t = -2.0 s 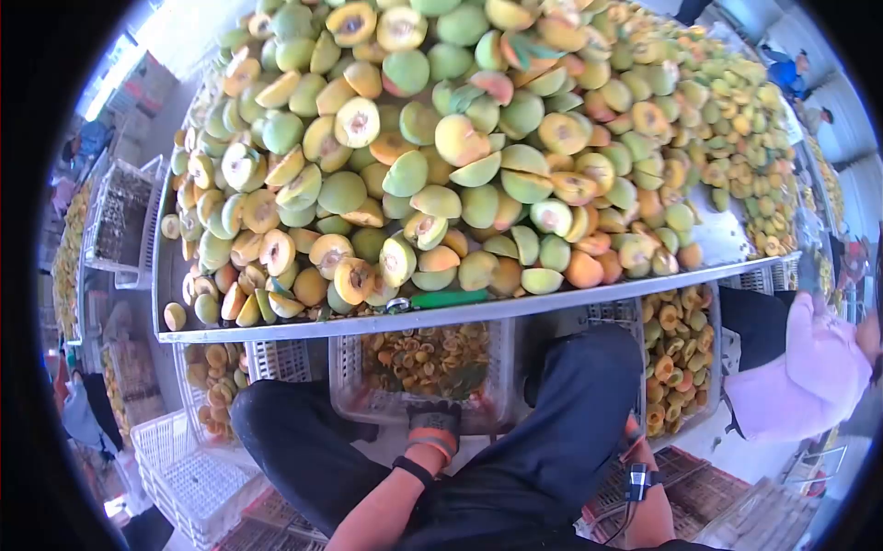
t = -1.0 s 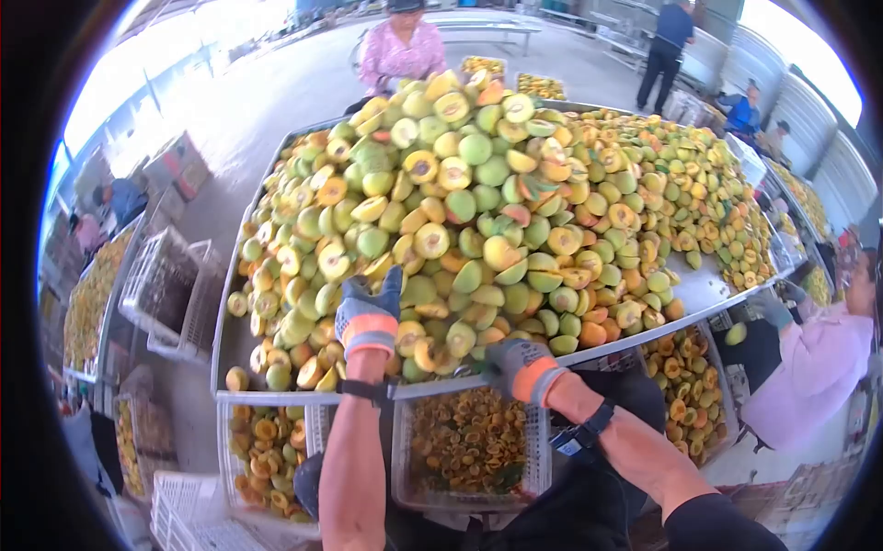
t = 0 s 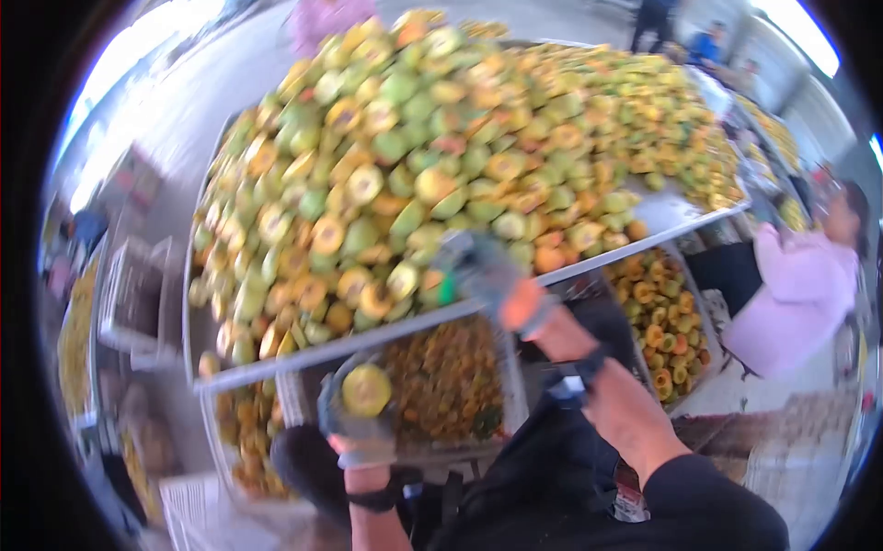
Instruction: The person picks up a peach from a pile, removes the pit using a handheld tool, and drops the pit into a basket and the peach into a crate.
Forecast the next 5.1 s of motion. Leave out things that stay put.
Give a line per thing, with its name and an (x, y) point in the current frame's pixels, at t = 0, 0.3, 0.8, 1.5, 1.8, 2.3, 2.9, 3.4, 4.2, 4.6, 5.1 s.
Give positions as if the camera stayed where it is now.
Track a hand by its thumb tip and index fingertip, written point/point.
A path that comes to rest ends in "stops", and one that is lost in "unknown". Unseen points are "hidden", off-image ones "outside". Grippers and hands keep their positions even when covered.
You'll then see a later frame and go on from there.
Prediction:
green-handled pitting tool: (447, 285) (465, 405) (440, 442) (438, 444) (438, 446) (453, 451) (454, 448) (439, 430) (420, 425) (435, 414) (430, 403)
yellow-green peach half: (366, 390) (406, 411) (412, 441) (418, 451) (421, 454) (432, 457) (432, 451) (415, 437) (404, 419) (401, 441) (391, 433)
left hand: (334, 377)/(358, 362) (368, 400)/(398, 378) (384, 429)/(409, 414) (422, 441)/(413, 425) (419, 442)/(417, 430) (414, 446)/(427, 436) (396, 440)/(428, 432) (378, 423)/(416, 416) (374, 401)/(393, 396) (356, 421)/(384, 416) (356, 440)/(374, 403)
right hand: (452, 272)/(446, 262) (469, 412)/(459, 401) (444, 462)/(443, 445) (449, 467)/(448, 449) (460, 472)/(448, 453) (468, 478)/(444, 459) (455, 474)/(442, 452) (456, 463)/(439, 445) (443, 449)/(433, 430) (442, 436)/(442, 423) (421, 440)/(409, 422)

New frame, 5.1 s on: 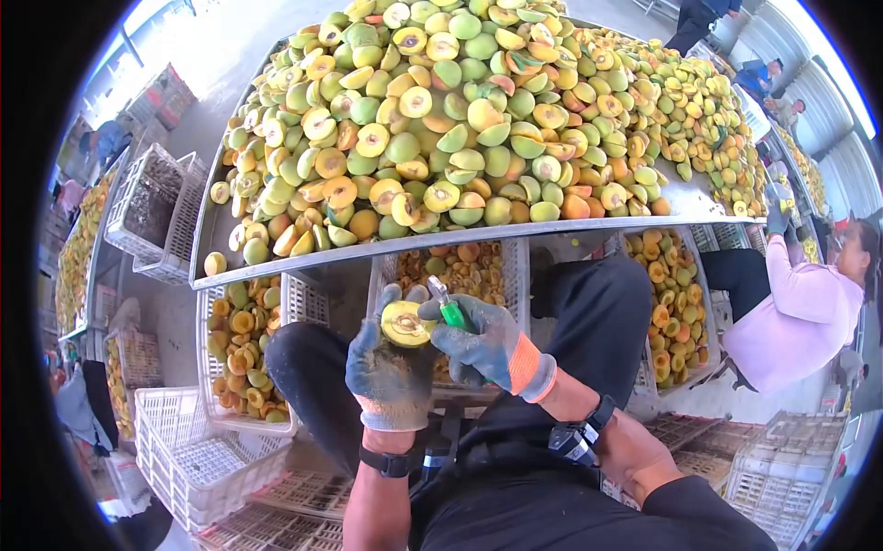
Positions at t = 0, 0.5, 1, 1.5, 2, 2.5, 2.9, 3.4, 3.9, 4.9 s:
green-handled pitting tool: (448, 306) (447, 347) (447, 344) (454, 353) (449, 362) (445, 366) (452, 362) (459, 352) (457, 358) (445, 352)
yellow-green peach half: (406, 324) (421, 341) (435, 340) (442, 344) (436, 347) (428, 348) (436, 345) (440, 339) (440, 342) (432, 326)
left hand: (367, 323)/(394, 290) (392, 350)/(414, 297) (402, 324)/(416, 309) (419, 333)/(436, 321) (405, 321)/(432, 327) (390, 301)/(438, 331) (396, 310)/(441, 330) (389, 290)/(443, 310) (394, 292)/(445, 322) (387, 276)/(436, 303)
right hand: (437, 332)/(426, 316) (444, 364)/(455, 355) (449, 372)/(447, 347) (455, 390)/(444, 370) (446, 390)/(435, 373) (444, 393)/(434, 385) (446, 385)/(443, 393) (466, 374)/(466, 358) (457, 382)/(450, 377) (460, 373)/(464, 366)

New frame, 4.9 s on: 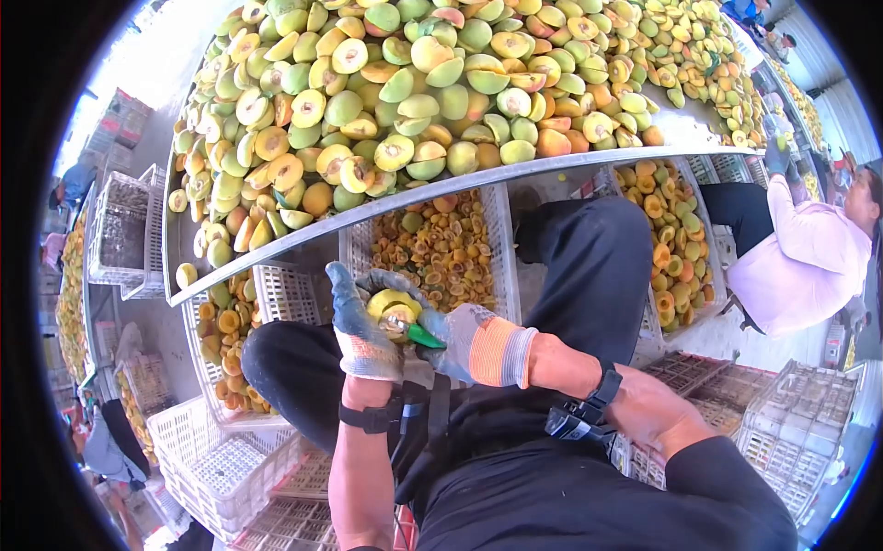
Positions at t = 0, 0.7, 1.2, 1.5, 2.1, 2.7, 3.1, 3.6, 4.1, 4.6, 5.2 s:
green-handled pitting tool: (417, 332) (446, 292) (446, 297) (441, 289) (401, 276) (421, 320) (409, 331) (392, 297) (422, 305) (400, 270) (370, 325)
yellow-green peach half: (392, 311) (380, 307) (412, 316) (411, 314) (380, 318) (375, 331) (376, 336) (299, 337) hidden hidden hidden
yellow peach half: hidden hidden hidden hidden hidden hidden hidden hidden hidden (256, 257) (341, 319)
left hand: (331, 264)/(392, 284) (343, 280)/(369, 281) (413, 287)/(410, 279) (390, 280)/(398, 263) (375, 326)/(362, 295) (380, 329)/(360, 308) (383, 324)/(366, 310) (297, 323)/(283, 306) (232, 194)/(209, 170) (224, 229)/(263, 223) (291, 301)/(342, 286)
right hand: (436, 354)/(439, 344) (451, 306)/(454, 288) (448, 318)/(443, 299) (442, 305)/(445, 289) (399, 303)/(397, 294) (421, 335)/(423, 322) (408, 338)/(407, 317) (384, 309)/(386, 287) (428, 319)/(426, 304) (397, 289)/(401, 274) (373, 347)/(367, 317)

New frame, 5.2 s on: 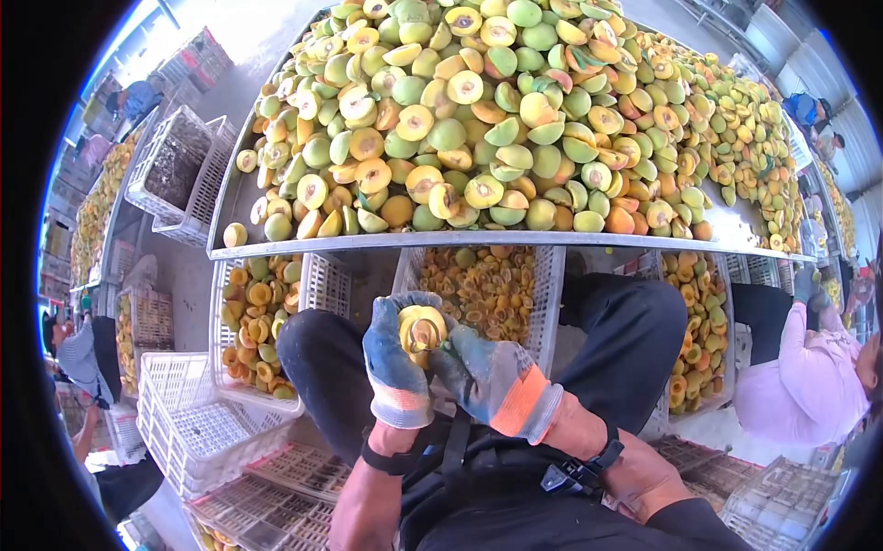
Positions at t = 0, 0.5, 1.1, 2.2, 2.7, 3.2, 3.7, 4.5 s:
green-handled pitting tool: (444, 344) (454, 367) (441, 378) (474, 309) (471, 333) (448, 337) (512, 310) (484, 317)
yellow peach half: (421, 332) (433, 347) (430, 363) (425, 317) (417, 331) (410, 339) (384, 335) hidden
yellow-green peach half: (277, 227) (277, 227) (277, 227) (277, 227) (277, 227) (277, 227) (277, 227) (272, 209)
left hand: (377, 301)/(428, 302) (401, 300)/(451, 326) (384, 318)/(443, 344) (399, 306)/(423, 284) (424, 334)/(405, 300) (415, 337)/(390, 320) (387, 334)/(362, 322) (273, 197)/(274, 190)
right hand: (442, 365)/(443, 336) (459, 388)/(443, 367) (443, 387)/(446, 413) (463, 324)/(459, 338) (467, 341)/(464, 354) (443, 351)/(443, 355) (498, 313)/(493, 319) (475, 331)/(476, 326)

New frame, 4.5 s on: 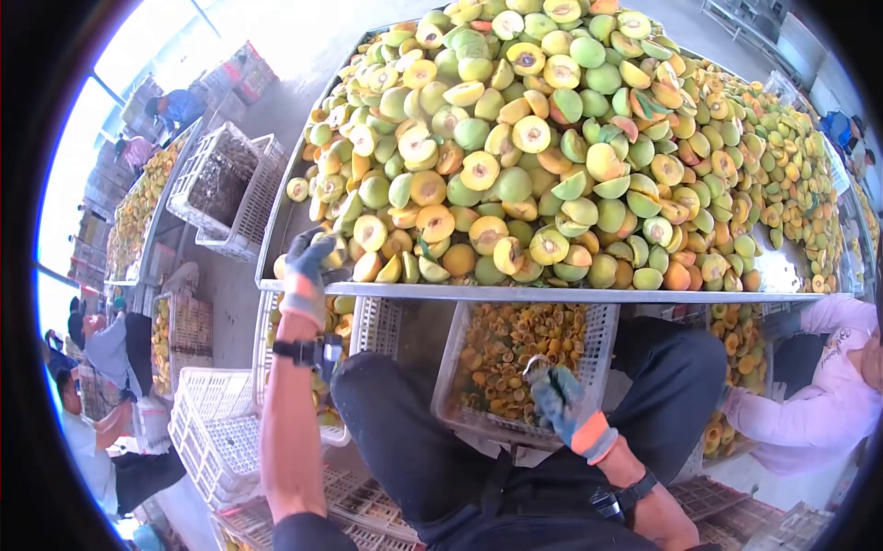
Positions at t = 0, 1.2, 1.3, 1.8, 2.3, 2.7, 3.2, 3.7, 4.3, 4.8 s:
green-handled pitting tool: (544, 377) (515, 420) (522, 430) (508, 451) (511, 456) hidden hidden hidden (548, 387) (535, 383)
yellow-green peach half: (328, 253) (507, 423) (512, 426) (494, 439) (504, 442) (513, 439) (525, 444) (532, 433) (439, 384) (473, 394)
left hand: (331, 243)/(330, 233) (459, 377)/(518, 397) (475, 378)/(524, 404) (443, 395)/(507, 413) (454, 408)/(510, 421) (484, 403)/(525, 426) (503, 414)/(538, 433) (516, 388)/(538, 423) (418, 356)/(446, 343) (468, 390)/(455, 356)
right hand: (535, 392)/(535, 384) (525, 449)/(508, 428) (524, 461)/(508, 439) (518, 447)/(506, 470) (514, 463)/(517, 485) (520, 460)/(508, 464) (539, 456)/(519, 463) (552, 422)/(536, 453) (541, 403)/(540, 394) (519, 400)/(524, 391)

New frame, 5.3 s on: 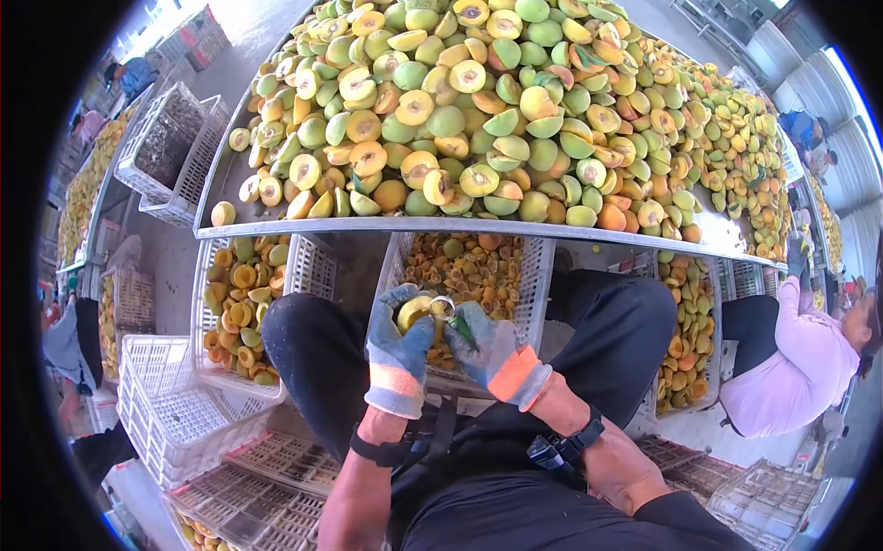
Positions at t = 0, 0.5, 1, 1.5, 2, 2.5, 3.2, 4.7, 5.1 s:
green-handled pitting tool: (457, 322) (498, 304) (466, 346) (438, 295) (410, 338) (423, 347) (440, 347) (464, 323) (434, 310)
yellow-green peach half: (419, 318) (351, 317) hidden hidden hidden hidden hidden hidden hidden
yellow peach half: (270, 190) (270, 190) (271, 187) (312, 263) (383, 327) (401, 331) (415, 336) (411, 321) (421, 329)
left hand: (428, 321)/(414, 292) (343, 312)/(330, 287) (274, 189)/(263, 169) (274, 215)/(310, 225) (319, 292)/(386, 296) (352, 300)/(406, 304) (362, 280)/(432, 305) (380, 284)/(413, 291) (404, 299)/(408, 296)
right hand: (451, 335)/(458, 321) (489, 318)/(494, 313) (460, 359)/(463, 348) (436, 316)/(440, 307) (408, 362)/(414, 344) (430, 393)/(414, 361) (444, 344)/(427, 373) (462, 341)/(470, 326) (456, 335)/(454, 318)

